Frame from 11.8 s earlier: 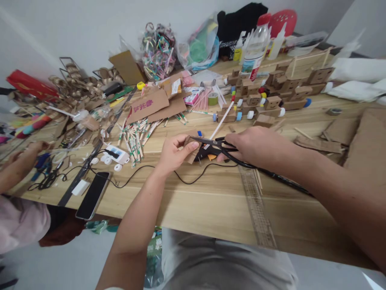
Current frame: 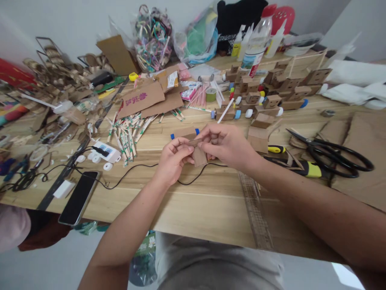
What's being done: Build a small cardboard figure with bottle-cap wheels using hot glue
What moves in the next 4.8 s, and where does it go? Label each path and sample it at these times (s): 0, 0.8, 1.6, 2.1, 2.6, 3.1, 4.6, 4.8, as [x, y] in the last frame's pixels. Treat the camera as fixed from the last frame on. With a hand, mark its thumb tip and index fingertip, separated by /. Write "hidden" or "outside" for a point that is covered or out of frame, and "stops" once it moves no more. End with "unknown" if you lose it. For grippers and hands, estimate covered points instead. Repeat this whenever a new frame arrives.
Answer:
small brown cardboard piece: [198, 155] [204, 161] [201, 156] [195, 144] [197, 147] [196, 148] [200, 154] [198, 155]
left hand: [198, 150]/[187, 145] [203, 147]/[195, 150] [204, 150]/[190, 147] [201, 145]/[192, 147] [200, 146]/[191, 148] [200, 145]/[196, 149] [201, 147]/[192, 144] [205, 151]/[193, 149]
right hand: [195, 148]/[198, 144] [203, 152]/[205, 161] [199, 153]/[199, 145] [194, 148]/[195, 145] [196, 147]/[195, 144] [196, 148]/[190, 150] [195, 144]/[194, 146] [196, 145]/[195, 148]

